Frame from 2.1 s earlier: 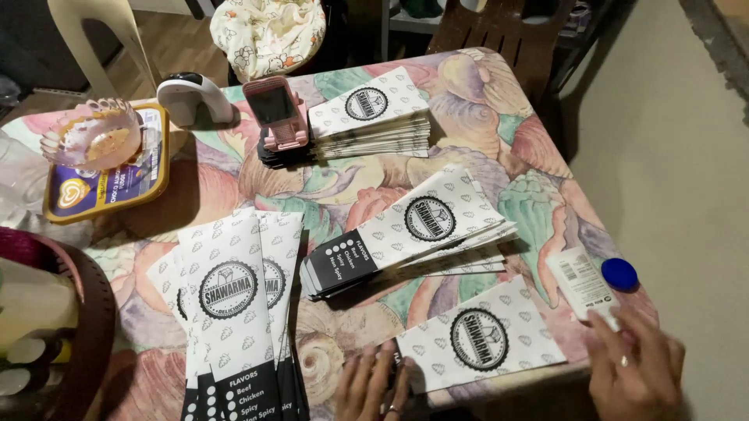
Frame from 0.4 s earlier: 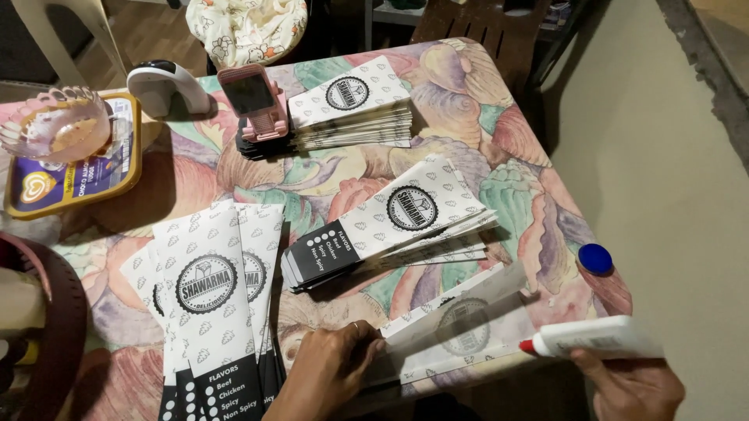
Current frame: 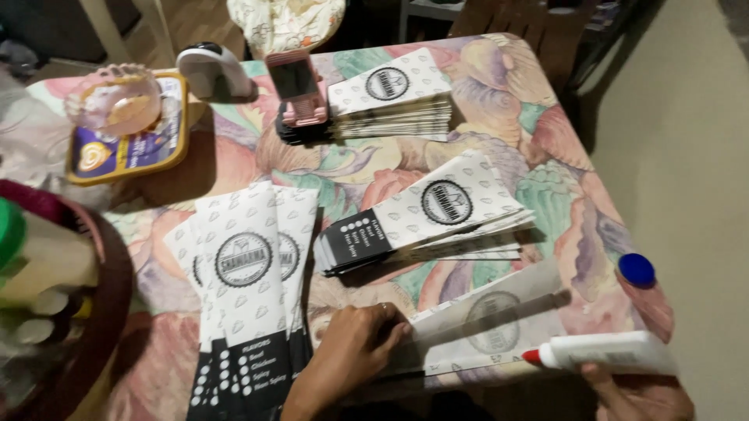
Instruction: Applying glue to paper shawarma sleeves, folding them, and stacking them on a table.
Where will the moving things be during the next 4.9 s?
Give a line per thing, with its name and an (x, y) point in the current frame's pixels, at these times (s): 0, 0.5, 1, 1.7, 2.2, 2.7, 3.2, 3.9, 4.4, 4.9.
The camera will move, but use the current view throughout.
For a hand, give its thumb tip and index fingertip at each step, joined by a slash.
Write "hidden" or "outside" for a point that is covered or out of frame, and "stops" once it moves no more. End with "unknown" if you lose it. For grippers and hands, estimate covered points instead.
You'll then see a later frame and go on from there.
white glue bottle with red tip: (603, 353) (455, 373) (610, 324) (591, 316) (591, 316) (591, 316) (591, 316) (602, 330) (658, 353) (620, 339)
printed shawarma paper sleeve: (474, 327) (471, 332) (468, 336) (465, 332) (466, 332) (411, 332) (253, 299) stops
printed shawarma paper sleeve: (425, 212) (425, 212) (425, 212) (425, 212) (425, 212) (425, 212) (444, 251) (458, 328) stops
left hand: (406, 327)/(398, 336) (402, 327)/(395, 336) (421, 382)/(420, 360) (403, 407)/(414, 368) (433, 390)/(432, 363) (350, 355)/(361, 357) (267, 366)/(239, 346) (428, 387)/(417, 366) (418, 377)/(415, 362) (394, 352)/(394, 348)
right hand: (594, 359)/(593, 322) (436, 402)/(424, 360) (604, 333)/(635, 312) (522, 398)/(528, 353) (529, 395)/(546, 347) (534, 291)/(531, 277) (468, 291)/(455, 273) (592, 338)/(624, 300) (660, 363)/(680, 356) (613, 349)/(655, 327)

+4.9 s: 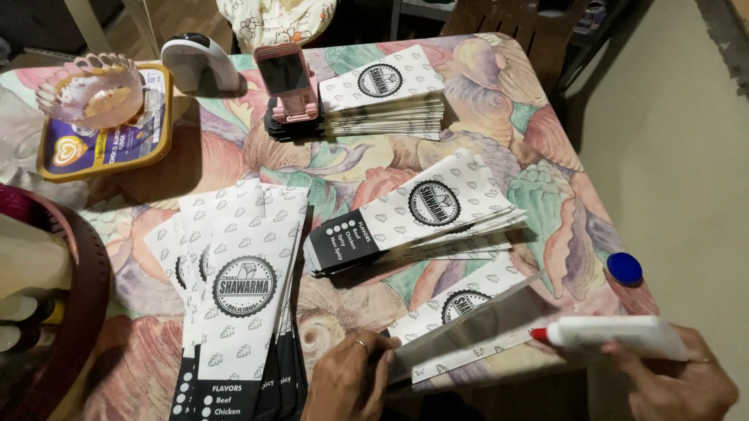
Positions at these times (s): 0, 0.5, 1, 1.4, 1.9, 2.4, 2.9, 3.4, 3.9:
white glue bottle with red tip: (611, 337) (577, 340) (435, 381) (590, 321) (585, 311) stops
printed shawarma paper sleeve: (451, 325) (451, 321) (452, 319) (450, 327) (446, 323) (449, 324) (452, 353) (244, 305) (242, 310)
printed shawarma paper sleeve: (412, 213) (412, 213) (412, 213) (412, 213) (412, 213) (412, 213) (412, 213) (425, 231) (441, 327)
left hand: (388, 352)/(388, 348) (385, 340)/(381, 344) (380, 336)/(379, 345) (407, 375)/(406, 370) (417, 381)/(411, 363) (390, 405)/(366, 378) (414, 398)/(412, 367) (222, 367)/(200, 355) (417, 365)/(412, 353)
right hand: (605, 346)/(644, 324) (572, 347)/(606, 318) (424, 406)/(421, 368) (588, 328)/(618, 279) (516, 361)/(513, 328) (510, 387)/(535, 327) (536, 309)/(536, 292) (464, 261)/(434, 241) (573, 317)/(601, 282)

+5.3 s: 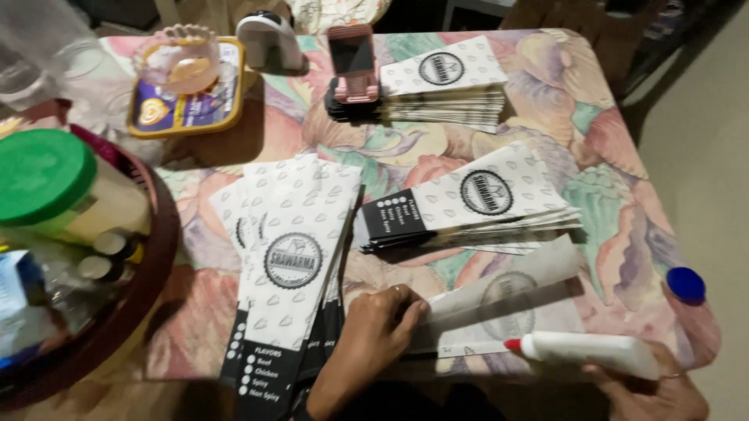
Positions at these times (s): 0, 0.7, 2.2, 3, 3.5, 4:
white glue bottle with red tip: (585, 353) (523, 345) hidden hidden hidden hidden
left hand: (422, 306)/(416, 314) (429, 324)/(430, 326) (480, 345)/(481, 321) (484, 358)/(484, 325) (480, 363)/(484, 323) (424, 368)/(433, 331)
right hand: (586, 361)/(615, 342) (530, 357)/(536, 321) unknown

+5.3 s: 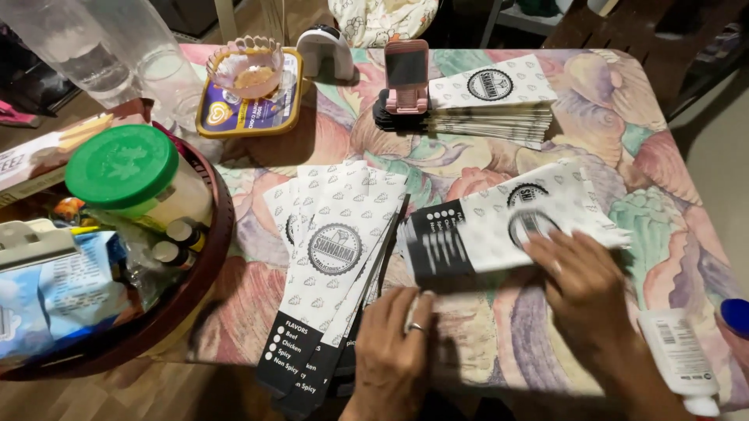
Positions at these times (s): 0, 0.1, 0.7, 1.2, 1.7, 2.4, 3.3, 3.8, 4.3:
white glue bottle with red tip: (679, 358) (679, 358) (689, 367) (654, 367) (695, 373) (477, 356) (692, 352) stops
printed shawarma paper sleeve: (509, 234) (528, 283) (515, 323) (512, 319) (523, 319) (527, 318) (517, 323) (520, 321) (480, 374)
left hand: (436, 311)/(428, 294) (466, 329)/(454, 309) (479, 355)/(482, 341) (446, 330)/(451, 320) (465, 312)/(451, 317) (462, 307)/(454, 315) (459, 382)/(470, 349) (492, 379)/(498, 344) (436, 403)/(416, 358)
right hand: (550, 272)/(528, 243) (577, 323)/(539, 295) (673, 375)/(716, 356) (642, 381)/(686, 365) (684, 372)/(737, 359) (464, 371)/(476, 341) (539, 402)/(553, 344) (586, 326)/(595, 288) (553, 260)/(534, 240)

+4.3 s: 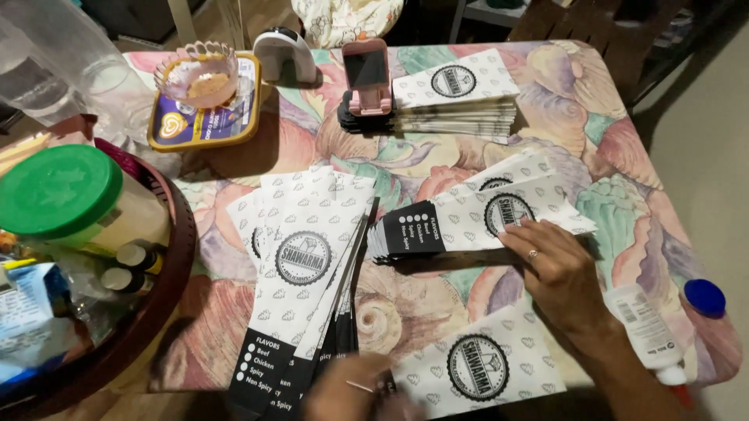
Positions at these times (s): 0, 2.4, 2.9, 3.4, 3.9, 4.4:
white glue bottle with red tip: (645, 332) (645, 332) (687, 334) (671, 360) (622, 365) (486, 373)
printed shawarma paper sleeve: (459, 372) (301, 291) stops
printed shawarma paper sleeve: (486, 220) (495, 330) (498, 323) (504, 322) (508, 323) (511, 318)
left hand: (415, 405)/(394, 362) (456, 359)/(455, 352) (431, 358)/(445, 332) (449, 333)/(439, 335) (454, 323)/(441, 330) (454, 315)/(446, 323)

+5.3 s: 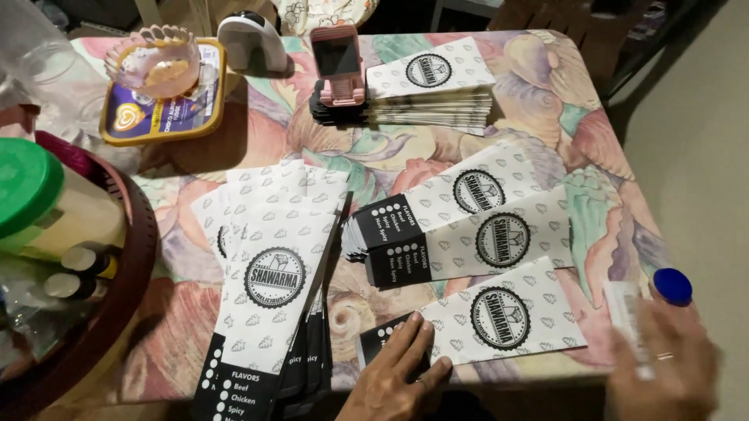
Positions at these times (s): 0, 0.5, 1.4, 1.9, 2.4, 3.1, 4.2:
white glue bottle with red tip: (627, 322) (631, 329) (631, 329) (631, 329) (631, 329) (609, 348) (482, 363)
printed shawarma paper sleeve: (477, 324) (464, 326) (276, 283) (271, 289) stops
printed shawarma paper sleeve: (476, 244) (476, 244) (478, 242) (489, 309) (485, 317) (485, 314) (491, 308)
left hand: (439, 382)/(449, 361) (394, 397)/(385, 362) (244, 324)/(222, 307) (430, 354)/(436, 324) (438, 348)/(443, 336) (403, 346)/(415, 329) (425, 306)/(415, 315)
right hand: (606, 331)/(620, 310) (542, 386)/(565, 330) (534, 252)/(572, 204) (578, 312)/(586, 270) (625, 344)/(659, 287) (605, 358)/(649, 332) (467, 381)/(483, 351)

